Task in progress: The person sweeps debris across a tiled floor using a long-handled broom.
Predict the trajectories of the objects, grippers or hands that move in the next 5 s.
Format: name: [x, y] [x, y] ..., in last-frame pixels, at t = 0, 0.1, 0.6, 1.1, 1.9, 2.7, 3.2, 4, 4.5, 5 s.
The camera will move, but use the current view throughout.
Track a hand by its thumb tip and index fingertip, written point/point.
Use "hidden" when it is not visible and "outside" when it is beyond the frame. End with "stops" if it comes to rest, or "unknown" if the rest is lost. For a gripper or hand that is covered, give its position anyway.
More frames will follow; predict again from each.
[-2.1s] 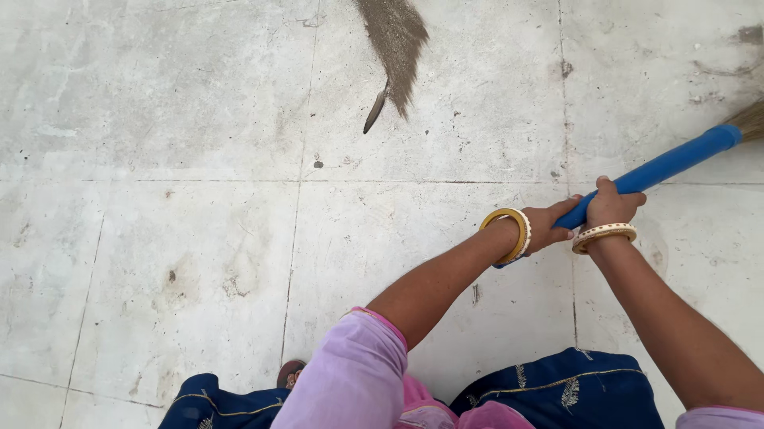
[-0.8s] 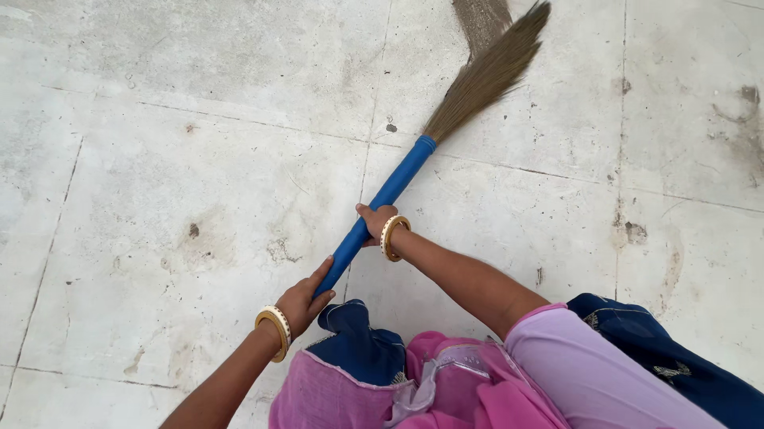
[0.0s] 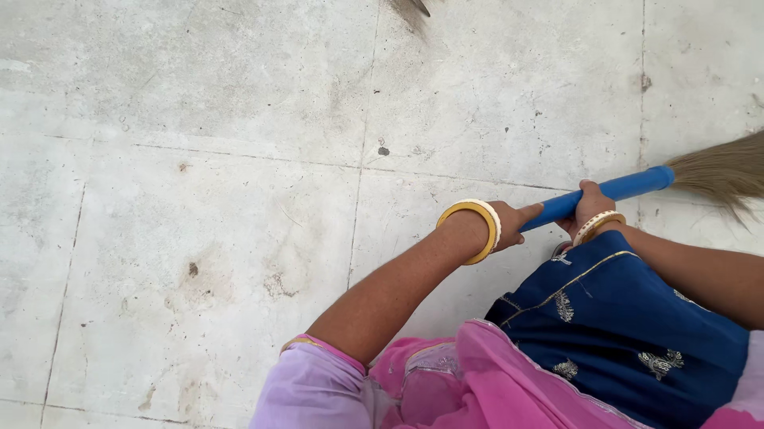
grass broom with blue handle: [647, 181] [641, 144] outside outside outside outside outside [508, 75] [371, 106] [325, 215]
left hand: [517, 241]/[536, 206] [520, 235]/[529, 199] [518, 152]/[491, 106] [681, 98]/[712, 76] outside/[733, 65] [597, 76]/[549, 68] [561, 91]/[517, 91] [579, 84]/[548, 104] [451, 101]/[425, 126] [391, 180]/[371, 211]
right hand: [583, 177]/[570, 192] [570, 163]/[560, 181] [481, 34]/[486, 53] outside/[742, 121] outside [545, 5]/outside [507, 50]/[516, 25] [595, 112]/[588, 91] [478, 117]/[462, 90] [432, 174]/[415, 165]

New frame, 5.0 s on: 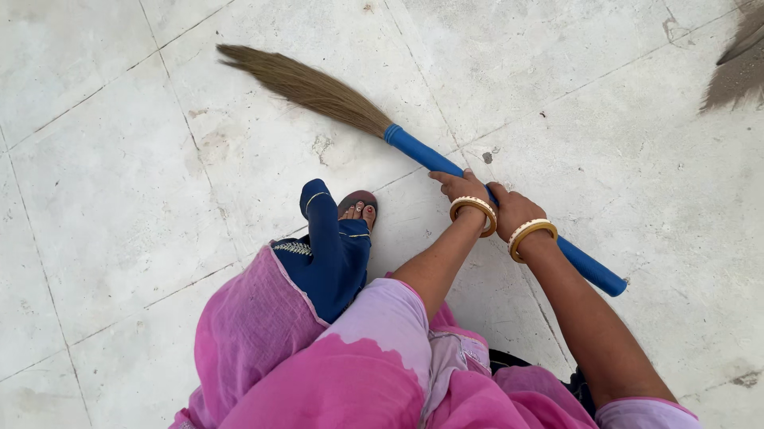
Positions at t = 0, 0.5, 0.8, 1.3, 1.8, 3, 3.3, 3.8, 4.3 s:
grass broom with blue handle: [400, 139] [621, 67] [426, 89] outside outside [230, 8] outside outside outside
left hand: [466, 176]/[430, 177] [624, 172]/[585, 135] [508, 127]/[471, 132] [526, 112]/[497, 77] [449, 37]/[416, 41] [353, 16]/[329, 36] [380, 16]/[352, 22] [492, 5]/outside [505, 4]/[461, 11]
right hand: [495, 207]/[494, 188] [592, 212]/[610, 202] [563, 186]/[590, 177] [515, 162]/[531, 186] [487, 102]/[502, 73] [405, 47]/[402, 24] [411, 53]/[422, 43] [457, 55]/[489, 51] [533, 61]/[540, 45]

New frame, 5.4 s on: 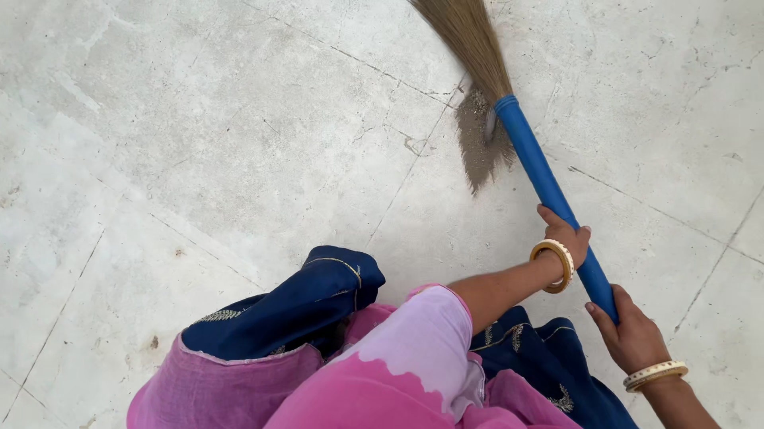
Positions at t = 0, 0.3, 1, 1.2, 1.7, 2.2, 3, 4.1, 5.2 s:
grass broom with blue handle: [510, 114] outside [417, 238] [386, 149] [474, 139] [354, 74] [645, 265] outside outside
pile of brown dust: [480, 141] outside stops
left hand: [581, 231]/[532, 207] [554, 85]/[518, 42] [293, 244]/[325, 223] [282, 212]/[296, 179] [345, 190]/[370, 159] [296, 187]/[291, 147] [494, 235]/[527, 220] [640, 208]/[667, 195] [674, 158]/[689, 119]
right hand: [585, 306]/[606, 291] [524, 165]/[517, 162] [396, 223]/[382, 230] [359, 151]/[352, 170] [429, 147]/[430, 157] [321, 107]/[342, 118] [612, 259]/[600, 267] [745, 255]/[728, 259] outside

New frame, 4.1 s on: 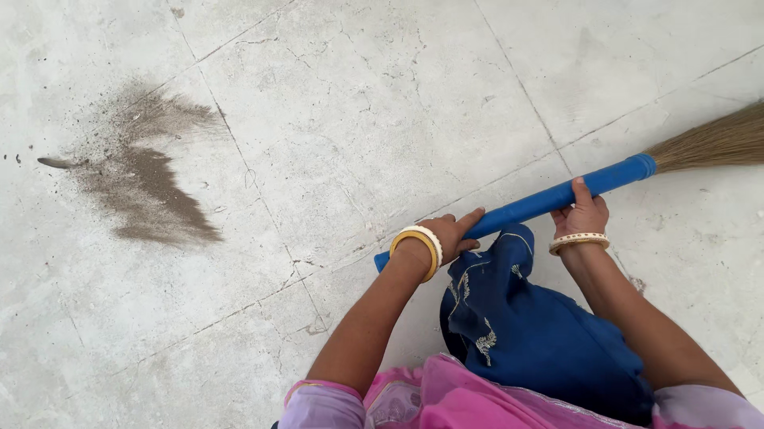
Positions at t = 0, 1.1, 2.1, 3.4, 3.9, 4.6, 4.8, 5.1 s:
grass broom with blue handle: [630, 169] [505, 39] [395, 89] [298, 15] outside outside outside outside
left hand: [476, 246]/[482, 211] [449, 212]/[430, 172] [362, 246]/[347, 211] [265, 178]/[262, 145] [330, 133]/[309, 105] [343, 138]/[322, 104] [346, 150]/[323, 115] [370, 176]/[349, 138]
right hand: [573, 177]/[570, 181] [473, 80]/[476, 88] [372, 160]/[388, 162] [288, 112]/[284, 129] [322, 56]/[329, 77] [331, 57]/[341, 75] [327, 81]/[343, 89] [352, 87]/[368, 99]

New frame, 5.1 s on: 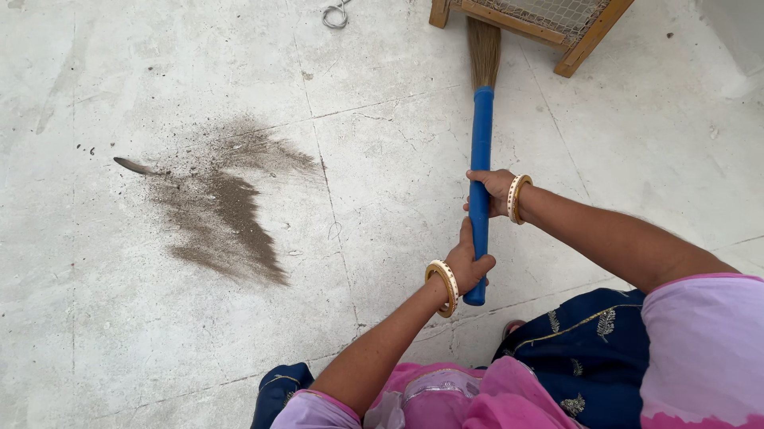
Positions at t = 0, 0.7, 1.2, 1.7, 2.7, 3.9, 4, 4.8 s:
grass broom with blue handle: [483, 101] [459, 186] [637, 266] [628, 92] [624, 121] [307, 195] [265, 182] [323, 197]
pile of brown dust: [227, 205] [227, 205] [227, 205] [227, 205] [227, 205] [227, 205] [228, 210] [194, 252]
left hand: [486, 263]/[459, 222] [422, 391]/[407, 340] [470, 333]/[496, 293] [557, 220]/[543, 179] [517, 231]/[523, 187] [302, 383]/[278, 343] [308, 365]/[276, 330] [426, 283]/[401, 268]
right hand: [467, 179]/[471, 191] [422, 276]/[435, 282] [542, 279]/[533, 294] [571, 134]/[567, 149] [551, 157]/[546, 170] [289, 270]/[308, 271] [271, 257]/[293, 259] [387, 264]/[399, 248]

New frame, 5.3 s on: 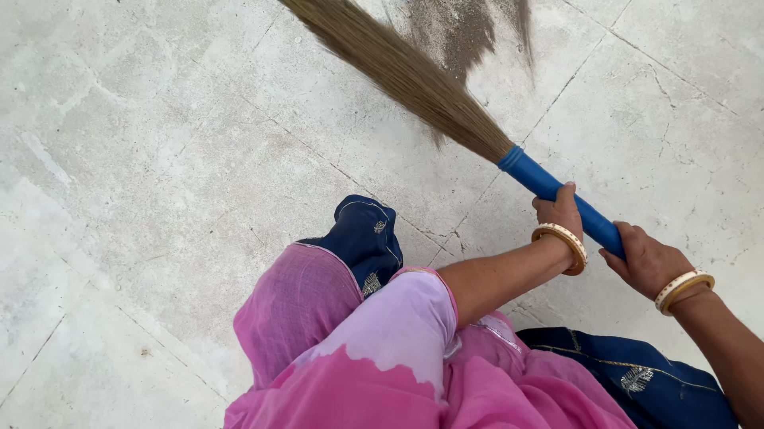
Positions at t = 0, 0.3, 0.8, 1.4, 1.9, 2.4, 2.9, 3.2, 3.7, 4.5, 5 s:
grass broom with blue handle: [521, 167] [515, 240] [596, 60] [587, 203] [421, 62] [403, 66] [247, 43] [218, 122] outside outside [72, 50]
pile of brown dust: [460, 36] [460, 36] [536, 22] outside outside outside outside outside outside outside hidden
left hand: [571, 186]/[549, 201] [571, 258]/[557, 262] [610, 138]/[586, 140] [626, 238]/[587, 223] [487, 108]/[456, 110] [465, 126]/[428, 108] [374, 71]/[332, 88] [343, 95]/[306, 123] [438, 32]/outside [354, 19]/[307, 4] [219, 27]/[195, 61]
right hand: [603, 254]/[620, 226] [611, 298]/[617, 272] [635, 174]/[665, 159] [653, 286]/[671, 286] [520, 174]/[536, 139] [487, 188]/[502, 198] [432, 133]/[447, 99] [389, 117]/[410, 98] [428, 110]/[456, 92] [354, 65]/[372, 58] [278, 53]/[267, 18]

